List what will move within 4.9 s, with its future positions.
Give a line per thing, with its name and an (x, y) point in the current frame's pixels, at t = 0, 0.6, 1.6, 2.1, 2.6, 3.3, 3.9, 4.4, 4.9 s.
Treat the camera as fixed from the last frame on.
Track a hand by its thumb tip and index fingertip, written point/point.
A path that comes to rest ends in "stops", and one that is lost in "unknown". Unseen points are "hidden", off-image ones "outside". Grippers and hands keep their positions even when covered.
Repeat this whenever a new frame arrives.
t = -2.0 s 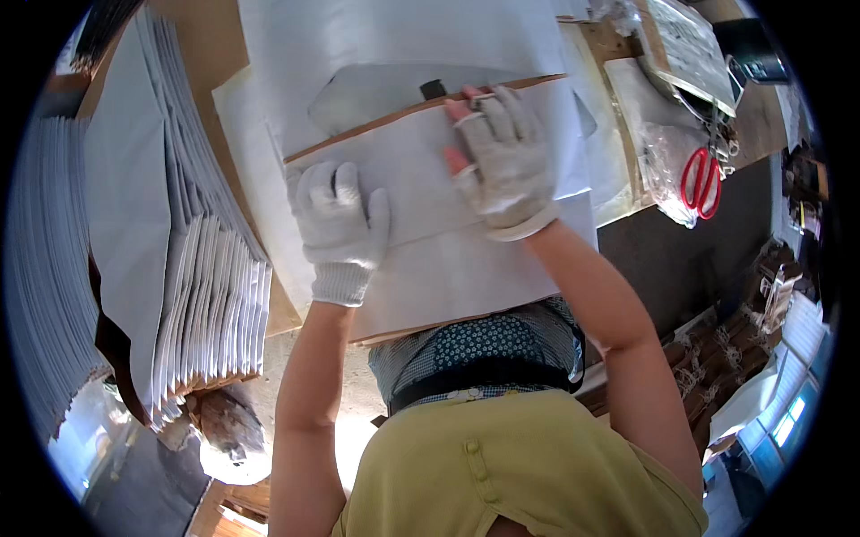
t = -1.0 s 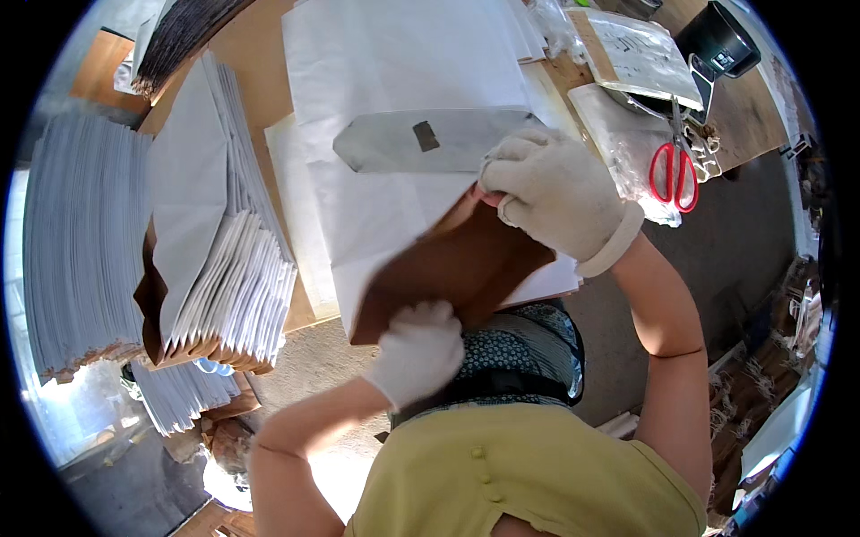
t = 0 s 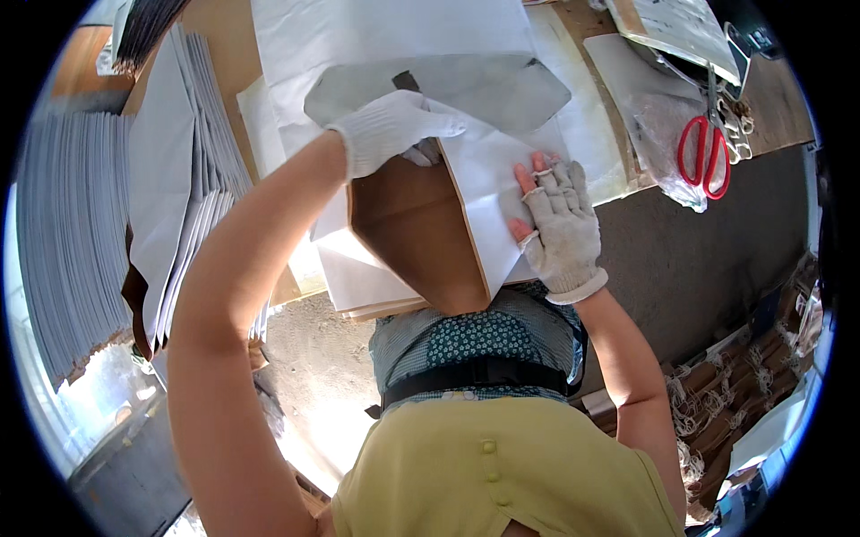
white paper sack with brown lining: (417, 128) (427, 131) (438, 127) (434, 86) (426, 94) (424, 129) (440, 123) (430, 106) (432, 128)
gray metal folding template with black tape: (433, 89) (433, 89) (433, 89) (446, 73) (467, 188) (420, 209) (410, 205) (379, 74) (379, 74)
left hand: (460, 123)/(458, 132) (446, 132)/(436, 121) (413, 184)/(374, 138) (400, 222)/(361, 179) (371, 241)/(356, 208) (377, 272)/(377, 250) (405, 255)/(402, 241) (400, 189)/(390, 171) (415, 240)/(427, 219)
right hand: (514, 218)/(521, 166) (485, 214)/(479, 157) (460, 304)/(436, 290) (564, 89)/(574, 64) (613, 161)/(608, 142) (541, 151)/(533, 129) (536, 222)/(534, 183) (530, 191)/(510, 107) (524, 193)/(511, 167)

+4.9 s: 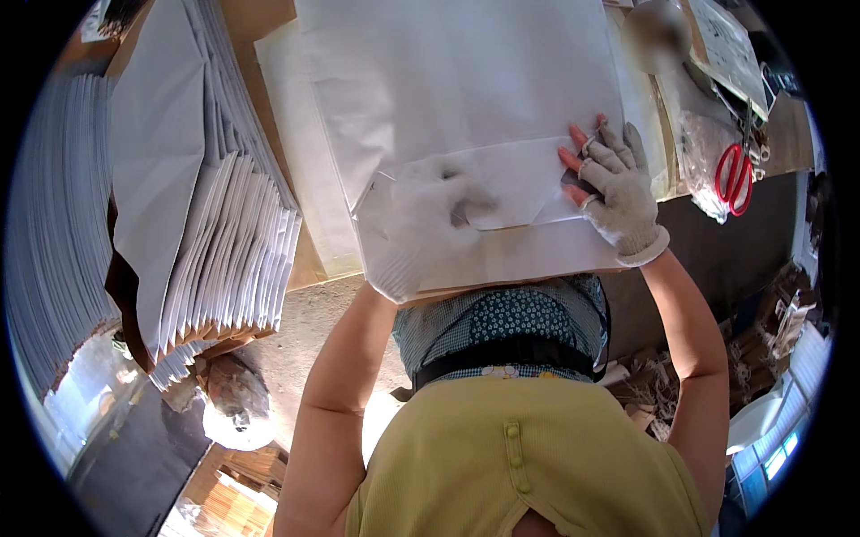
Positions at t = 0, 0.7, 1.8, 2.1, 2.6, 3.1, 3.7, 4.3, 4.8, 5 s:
white paper sack with brown lining: (464, 101) (461, 57) (107, 183) (151, 128) stops
white paper sack with brown lining: hidden hidden (428, 95) (428, 95) (453, 92) (458, 58) (452, 53) (459, 58) (471, 14) (476, 45)
left hand: (466, 221)/(482, 200) (450, 177)/(447, 148) (78, 292)/(90, 285) (118, 322)/(117, 317) (352, 223)/(364, 206) (357, 159)/(355, 185) (434, 150)/(414, 118) (435, 150)/(412, 115) (448, 108)/(464, 62) (468, 208)/(490, 169)
right hand: (574, 183)/(565, 155) (510, 171)/(495, 138) (651, 70)/(649, 47) (620, 238)/(619, 192) (676, 192)/(682, 178) (634, 97)/(627, 86) (609, 78)/(614, 87) (553, 107)/(555, 68) (630, 81)/(634, 50) (580, 127)/(578, 120)

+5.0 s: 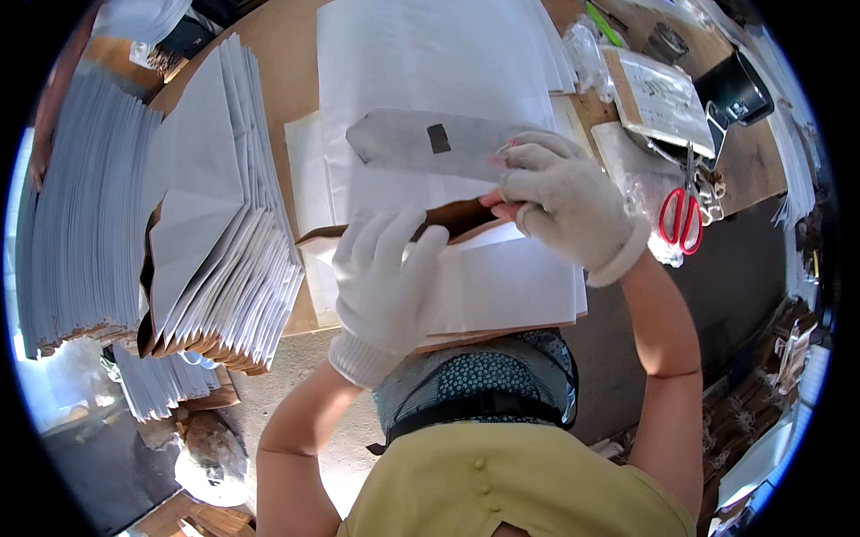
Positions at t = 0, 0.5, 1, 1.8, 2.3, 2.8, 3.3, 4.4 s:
white paper sack with brown lining: (437, 141) (461, 176) (462, 176) (443, 193) (437, 190) (434, 193) (446, 190) (442, 178)
gray metal folding template with black tape: (441, 141) (441, 141) (441, 141) (441, 141) (441, 141) (441, 141) (441, 141) (461, 247)
left hand: (428, 259)/(440, 227) (492, 256)/(479, 250) (512, 261)/(511, 238) (468, 177)/(460, 173) (320, 216)/(358, 202) (378, 234)/(374, 203) (415, 230)/(381, 194) (383, 289)/(377, 264)
right hand: (511, 195)/(511, 190) (581, 187)/(567, 175) (541, 260)/(545, 226) (504, 259)/(512, 205) (446, 259)/(430, 234) (421, 268)/(403, 247) (486, 353)/(454, 333) (571, 221)/(568, 202)

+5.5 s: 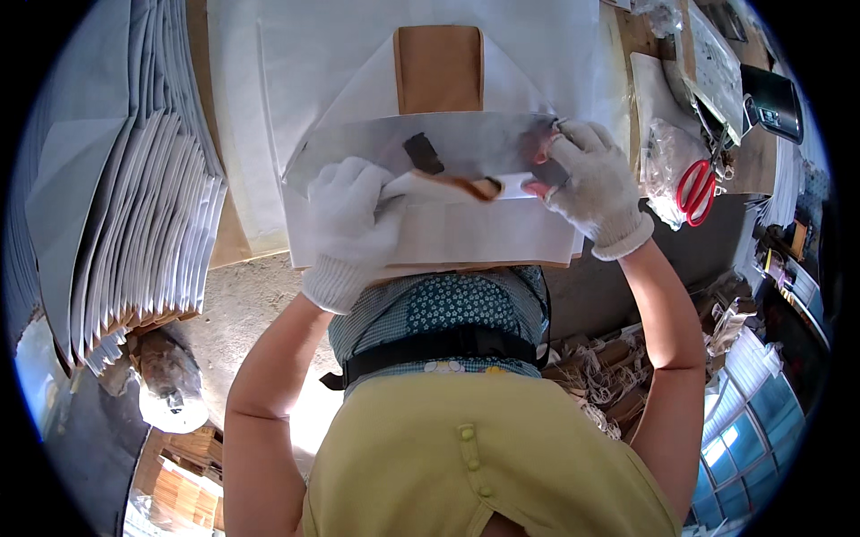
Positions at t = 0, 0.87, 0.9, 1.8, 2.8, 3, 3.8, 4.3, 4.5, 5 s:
white paper sack with brown lining: (437, 87) (427, 66) (426, 64) outside (117, 95) (84, 118) stops
white paper sack with brown lining: hidden hidden hidden hidden (412, 47) (422, 59) (435, 27) (428, 39) (435, 43) (433, 10)
gray metal folding template with black tape: (427, 152) hidden hidden (415, 144) (467, 8) stops
left hand: (394, 203)/(389, 189) (409, 180)/(428, 160) (415, 189)/(436, 171) (263, 186)/(269, 163) (59, 263)/(58, 273) (66, 389)/(52, 367) (297, 118)/(289, 143) (384, 117)/(371, 82) (380, 109)/(364, 82) (408, 119)/(385, 61)
right hand: (541, 191)/(545, 154) (528, 161)/(525, 124) (526, 158)/(521, 121) (532, 163)/(540, 110) (564, 193)/(575, 148) (573, 252)/(571, 225) (589, 92)/(583, 102) (555, 74)/(566, 47) (379, 99)/(371, 51) (566, 90)/(583, 53)

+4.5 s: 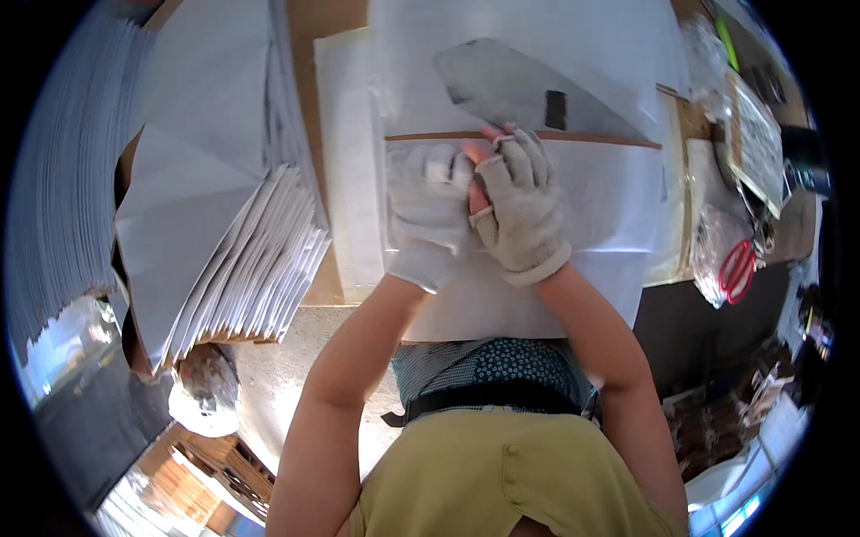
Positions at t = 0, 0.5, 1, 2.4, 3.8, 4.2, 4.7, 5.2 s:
white paper sack with brown lining: (521, 128) (530, 99) (547, 138) (554, 179) (524, 186) (515, 176) (529, 183) (537, 175)
left hand: (476, 191)/(464, 166) (500, 206)/(489, 155) (515, 273)/(538, 241) (561, 253)/(578, 221) (442, 209)/(423, 163) (411, 196)/(386, 156) (467, 221)/(441, 163) (523, 189)/(500, 128)
right hand: (478, 186)/(476, 143) (632, 184)/(648, 148) (614, 251)/(619, 241) (606, 272)/(622, 233) (532, 203)/(545, 146) (423, 245)/(420, 213) (534, 307)/(520, 285) (514, 329)/(491, 314)

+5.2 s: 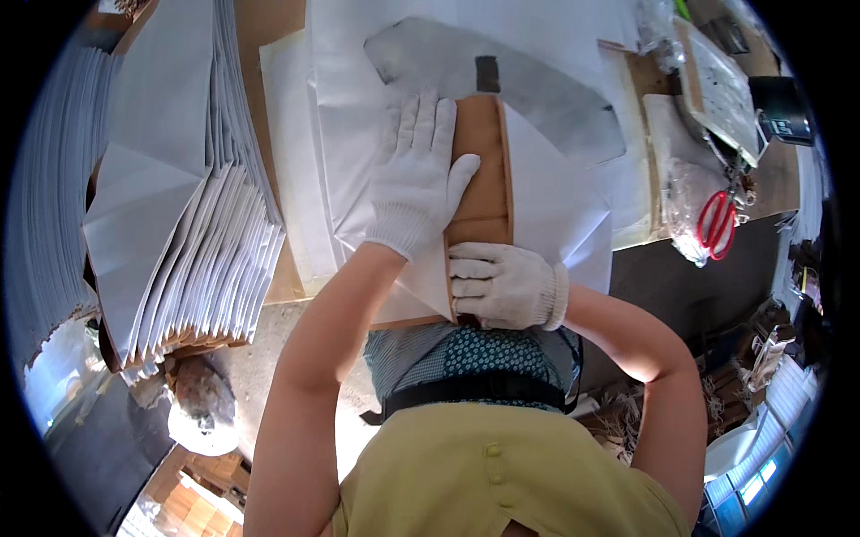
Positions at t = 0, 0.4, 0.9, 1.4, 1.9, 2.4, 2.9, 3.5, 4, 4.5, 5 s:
white paper sack with brown lining: (464, 134) (459, 111) (442, 148) (442, 148) (468, 151) (465, 137) (460, 123) (465, 128) (445, 71) (215, 118) (174, 144)
gray metal folding template with black tape: (492, 78) (504, 72) (477, 210) (466, 214) (464, 217) (475, 178) hidden hidden (465, 208) (548, 38) (502, 74)
left hand: (469, 162)/(439, 103) (427, 218)/(397, 165) (384, 253)/(372, 223) (384, 268)/(383, 246) (416, 269)/(418, 259) (434, 187)/(413, 130) (427, 218)/(445, 200) (458, 198)/(454, 167) (322, 241)/(352, 234) (38, 235)/(57, 220) (89, 320)/(89, 310)
right hand: (480, 308)/(454, 294) (617, 134)/(626, 120) (602, 195)/(605, 178) (582, 183)/(585, 167) (573, 254)/(573, 218) (565, 210)/(558, 128) (561, 223)/(551, 180) (466, 188)/(460, 152) (566, 223)/(578, 172) (652, 101)/(650, 78) (601, 282)/(599, 240)

